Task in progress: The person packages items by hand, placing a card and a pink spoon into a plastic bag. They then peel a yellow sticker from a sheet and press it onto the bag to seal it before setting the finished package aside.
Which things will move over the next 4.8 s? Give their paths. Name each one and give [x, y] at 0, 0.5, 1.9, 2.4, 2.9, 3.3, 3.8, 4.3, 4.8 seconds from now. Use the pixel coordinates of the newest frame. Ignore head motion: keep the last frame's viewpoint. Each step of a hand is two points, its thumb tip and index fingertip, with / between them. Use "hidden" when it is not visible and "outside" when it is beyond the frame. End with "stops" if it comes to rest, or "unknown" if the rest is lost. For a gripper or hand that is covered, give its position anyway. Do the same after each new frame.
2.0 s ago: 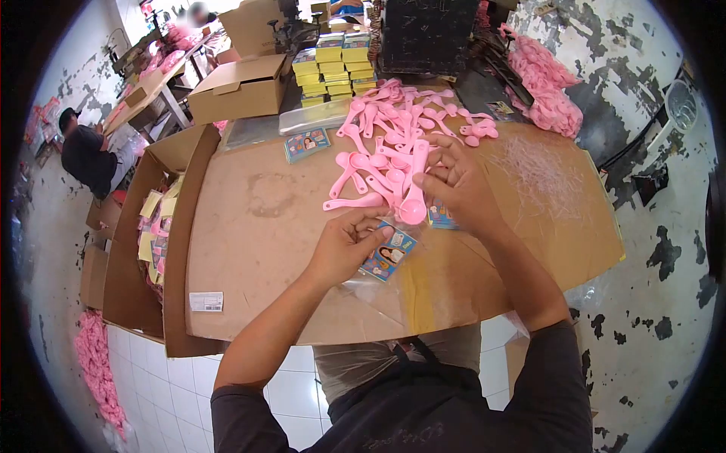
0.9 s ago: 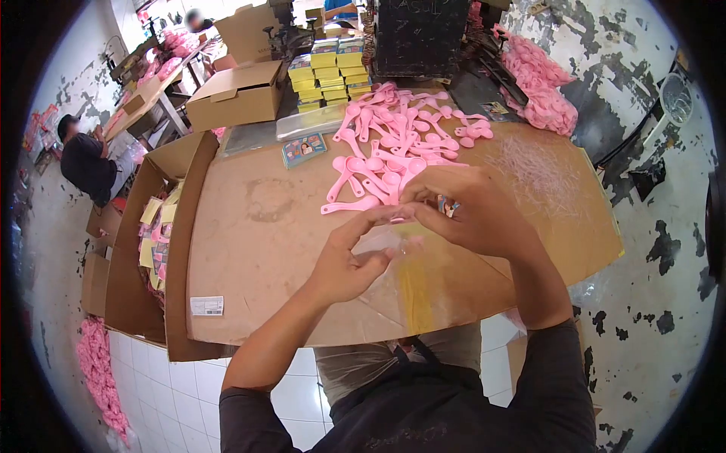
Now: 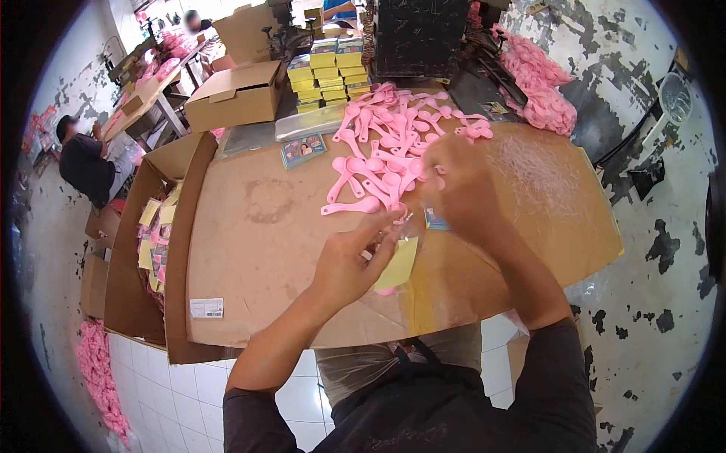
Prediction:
pink plastic spoon: [388, 284] hidden [399, 266] [397, 262] [265, 146] hidden hidden hidden hidden
blue picture card with yellow back: [397, 264] [395, 252] [400, 242] [397, 237] [240, 148] hidden hidden hidden hidden
clear plastic bag: [396, 257] [395, 246] [400, 243] [397, 239] [246, 148] hidden hidden hidden hidden
blue picture card with yellow back: hidden [448, 211] [448, 211] [448, 211] [448, 211] [448, 211] [449, 210] [425, 215] [411, 232]
left hand: [391, 239]/[393, 212] [374, 224]/[374, 197] [370, 221]/[379, 212] [373, 220]/[378, 203] [234, 176]/[241, 159] [332, 205]/[323, 191] [366, 240]/[361, 233] [378, 235]/[373, 199] [390, 242]/[380, 203]
right hand: [425, 176]/[429, 168] [568, 176]/[569, 155] [419, 213]/[408, 210] [412, 228]/[401, 207] [441, 202]/[433, 186] [452, 215]/[446, 192] [457, 203]/[457, 190] [430, 208]/[425, 198] [418, 221]/[407, 207]

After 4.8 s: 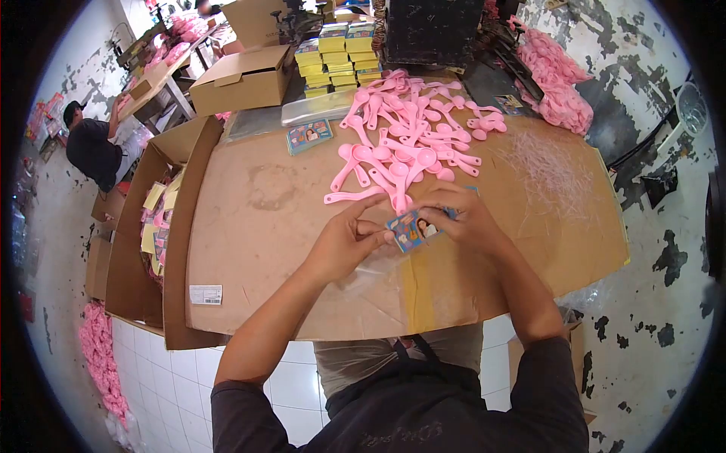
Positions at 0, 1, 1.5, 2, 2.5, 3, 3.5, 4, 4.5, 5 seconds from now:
pink plastic spoon: [400, 186] [399, 198] [404, 188] [413, 183] [387, 214] [390, 256] [398, 267] hidden hidden hidden
blue picture card with yellow back: [415, 228] [371, 238] [380, 249] [381, 250] [378, 254] [388, 253] [403, 253] [390, 261] [389, 255] [386, 247]
clear plastic bag: [374, 260] [369, 239] [376, 255] [379, 253] [377, 256] [384, 249] [402, 247] [391, 253] [390, 248] [387, 238]
left hand: [393, 236]/[385, 195] [369, 209]/[369, 189] [382, 223]/[387, 208] [387, 227]/[389, 208] [380, 219]/[386, 208] [379, 225]/[383, 192] [393, 230]/[400, 205] [382, 220]/[384, 194] [382, 222]/[382, 192] [371, 211]/[371, 184]
right hand: [423, 216]/[413, 200] [409, 188]/[396, 174] [408, 192]/[412, 142] [417, 184]/[425, 138] [407, 203]/[401, 175] [418, 215]/[400, 205] [412, 219]/[413, 211] [398, 210]/[398, 197] [447, 159]/[448, 157] [578, 170]/[574, 152]

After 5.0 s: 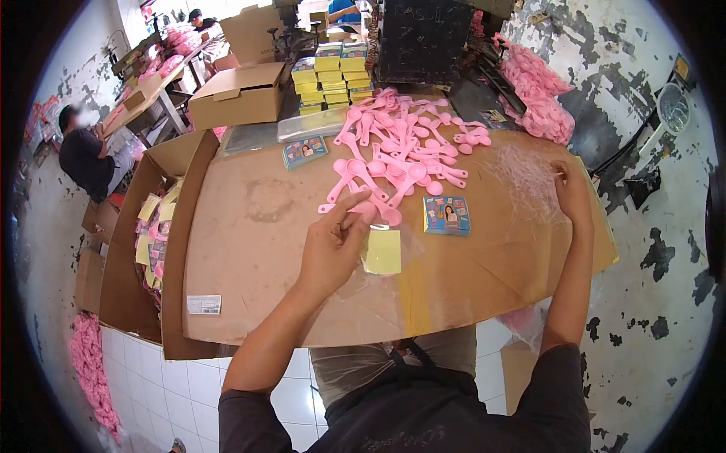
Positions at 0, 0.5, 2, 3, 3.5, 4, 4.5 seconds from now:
pink plastic spoon: hidden [386, 269] [397, 269] [324, 214] hidden hidden hidden
blue picture card with yellow back: [383, 251] [384, 250] [391, 246] [306, 194] hidden hidden hidden
clear plastic bag: [383, 245] [384, 246] [392, 247] [306, 196] hidden hidden hidden
blue picture card with yellow back: [447, 215] [447, 215] [447, 215] [447, 215] [447, 215] [446, 214] [419, 214]
left hand: [369, 219]/[367, 195] [375, 222]/[378, 210] [374, 229]/[382, 216] [288, 193]/[287, 189] [321, 222]/[318, 208] [372, 242]/[368, 235] [381, 233]/[375, 206]
right hand: [560, 177]/[555, 160] [403, 235]/[392, 214] [407, 223]/[401, 218] [398, 250]/[394, 244] [395, 256]/[388, 247] [457, 209]/[456, 194] [431, 212]/[425, 200]

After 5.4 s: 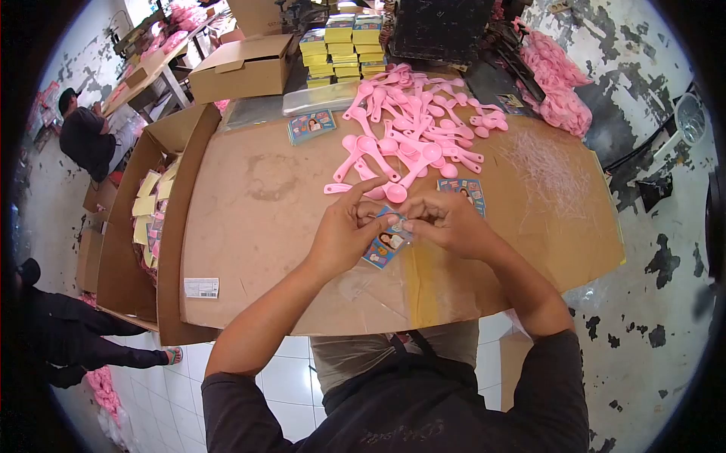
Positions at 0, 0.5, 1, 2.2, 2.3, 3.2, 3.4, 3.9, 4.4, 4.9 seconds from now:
pink plastic spoon: [421, 165] [413, 173] [423, 177] [386, 255] [398, 235] [389, 241] [389, 240] [376, 222] [377, 220] [386, 207]
blue picture card with yellow back: [386, 240] [376, 233] [381, 237] [384, 269] [385, 270] [390, 279] [391, 270] [391, 249] [395, 249] [398, 235]
clear plastic bag: [380, 247] [373, 236] [377, 242] [388, 253] [395, 238] [390, 265] [393, 256] [389, 234] [396, 228] [398, 228]
left hand: [391, 219]/[385, 179] [382, 214]/[379, 185] [391, 222]/[391, 189] [387, 226]/[398, 195] [388, 220]/[395, 181] [392, 228]/[389, 196] [393, 223]/[393, 195] [379, 198]/[382, 176] [378, 194]/[377, 173] [377, 202]/[382, 195]
right hand: [409, 227]/[404, 216] [422, 178]/[414, 168] [423, 167]/[430, 131] [421, 217]/[412, 213] [427, 208]/[418, 201] [402, 209]/[403, 193] [442, 161]/[445, 159] [573, 183]/[574, 162] [413, 217]/[404, 195] [411, 203]/[402, 193]

